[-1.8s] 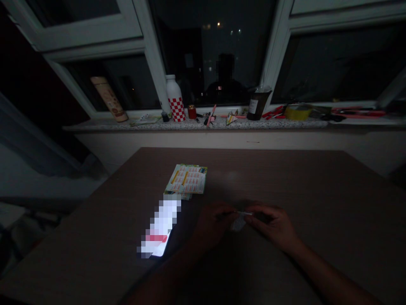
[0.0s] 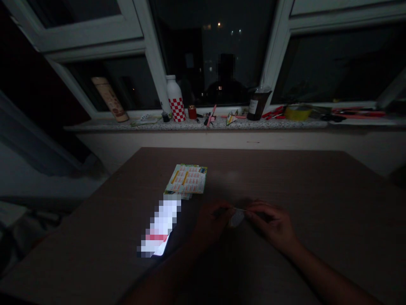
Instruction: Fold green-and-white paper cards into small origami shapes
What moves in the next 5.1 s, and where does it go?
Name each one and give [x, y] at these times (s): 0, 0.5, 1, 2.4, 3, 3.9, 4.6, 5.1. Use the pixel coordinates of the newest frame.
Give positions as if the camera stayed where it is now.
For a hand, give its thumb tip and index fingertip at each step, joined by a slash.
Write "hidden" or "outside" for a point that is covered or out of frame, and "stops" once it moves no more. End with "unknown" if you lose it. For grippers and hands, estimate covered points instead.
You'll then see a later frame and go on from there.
small green-and-white folded paper card: [237, 218] [236, 215] [238, 215] [242, 222] [242, 225] [237, 214] [238, 213] [241, 212]
left hand: [232, 210]/[233, 210] [234, 220]/[237, 217] [233, 225]/[237, 223] [235, 218]/[238, 220] [238, 214]/[238, 217] [230, 207]/[231, 209] [228, 206]/[229, 206] [231, 215]/[234, 216]
right hand: [247, 213]/[247, 215] [246, 222]/[238, 219] [246, 228]/[237, 227] [250, 219]/[244, 219] [247, 220]/[245, 224] [247, 215]/[246, 221] [250, 213]/[248, 217] [253, 217]/[250, 209]

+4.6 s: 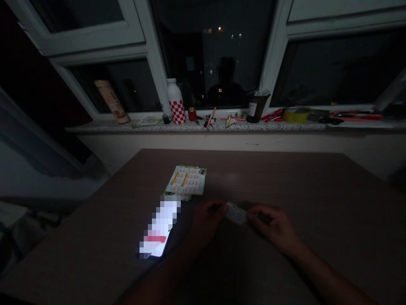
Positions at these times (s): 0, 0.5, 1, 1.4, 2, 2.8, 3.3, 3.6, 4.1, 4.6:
small green-and-white folded paper card: [236, 213] [239, 213] [241, 218] [243, 222] [245, 229] [236, 214] [242, 215] stops
left hand: [226, 207]/[228, 207] [230, 216]/[232, 217] [240, 228]/[243, 227] [242, 229]/[244, 231] [235, 226]/[237, 228] [223, 207]/[224, 210] [240, 234]/[236, 206] [244, 237]/[237, 210] [236, 215]/[235, 207] [227, 218]/[231, 196]
right hand: [248, 214]/[246, 218] [252, 218]/[248, 210] [248, 227]/[248, 229] [248, 229]/[248, 233] [255, 228]/[255, 230] [249, 215]/[246, 221] [249, 211]/[249, 219] [249, 209]/[251, 221] [246, 217]/[243, 217] [249, 219]/[242, 208]

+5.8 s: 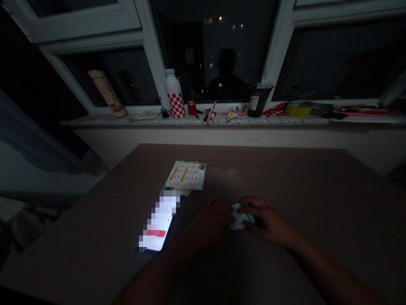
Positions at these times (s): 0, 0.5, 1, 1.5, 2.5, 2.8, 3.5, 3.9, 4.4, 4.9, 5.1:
left hand: [229, 230]/[238, 225] [233, 228]/[236, 226] [234, 217]/[233, 217] [234, 214]/[230, 214] [234, 215]/[230, 213] [234, 214]/[230, 213] [236, 217]/[229, 214] [238, 222]/[228, 213] [231, 219]/[223, 215] [222, 215]/[219, 214] [223, 215]/[225, 214]

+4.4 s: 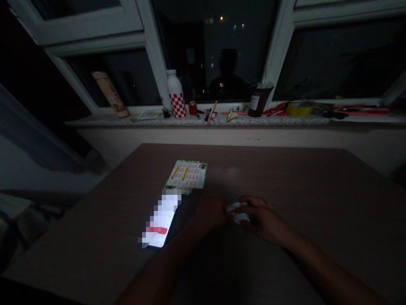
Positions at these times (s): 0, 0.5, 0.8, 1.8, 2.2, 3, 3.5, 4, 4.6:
small green-and-white folded paper card: [238, 213] [236, 212] [237, 212] [235, 207] [234, 206] [239, 207] [243, 207] [247, 207] [247, 207]
left hand: [231, 217]/[224, 213] [222, 213]/[219, 213] [224, 213]/[226, 212] [226, 212]/[230, 206] [225, 212]/[229, 205] [234, 209]/[235, 209] [240, 216]/[237, 216] [222, 204]/[224, 204] [241, 216]/[239, 216]
right hand: [245, 223]/[234, 211] [245, 222]/[235, 212] [245, 223]/[234, 212] [240, 218]/[230, 205] [240, 216]/[232, 207] [247, 213]/[242, 212] [244, 219]/[239, 218] [258, 210]/[256, 211] [246, 217]/[245, 219]

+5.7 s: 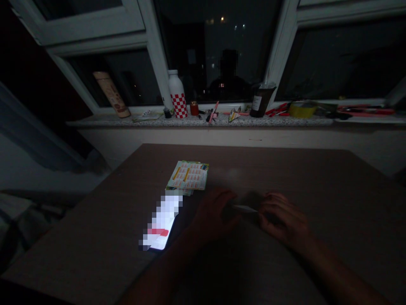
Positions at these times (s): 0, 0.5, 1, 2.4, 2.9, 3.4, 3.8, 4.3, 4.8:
small green-and-white folded paper card: [245, 211] [243, 215] [244, 225] [239, 220] [242, 212] [245, 205] [244, 206] stops
left hand: [238, 217]/[235, 198] [236, 207]/[234, 205] [240, 213]/[237, 209] [237, 210]/[233, 205] [240, 210]/[239, 207] [241, 210]/[243, 205] [240, 207]/[243, 206] [236, 204]/[238, 204] [236, 204]/[239, 204]
right hand: [260, 214]/[259, 215] [260, 212]/[254, 208] [257, 221]/[247, 222] [255, 218]/[246, 216] [252, 216]/[248, 215] [252, 211]/[251, 214] [251, 210]/[251, 213] [244, 210]/[247, 215] [245, 210]/[247, 215]

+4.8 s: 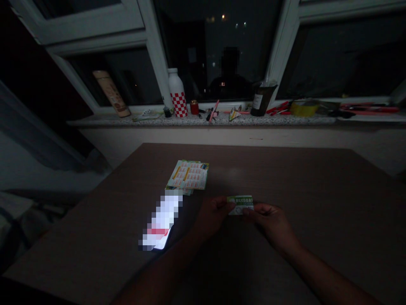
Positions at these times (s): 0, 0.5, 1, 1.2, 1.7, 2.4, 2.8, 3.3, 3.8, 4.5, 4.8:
left hand: [236, 204]/[239, 204] [235, 204]/[238, 205] [234, 203]/[237, 203] [234, 203]/[237, 202] [236, 204]/[238, 204] [238, 202]/[239, 202] [239, 204]/[241, 203] [240, 203]/[242, 203] [243, 203]/[243, 204] [237, 201]/[237, 203] [242, 213]/[240, 214]
right hand: [244, 210]/[246, 215] [245, 210]/[245, 209] [247, 211]/[246, 203] [247, 209]/[252, 206] [244, 213]/[244, 199] [243, 210]/[245, 197] [240, 211]/[243, 197] [238, 214]/[244, 198] [238, 214]/[245, 197] [246, 206]/[245, 205] [254, 203]/[252, 206]

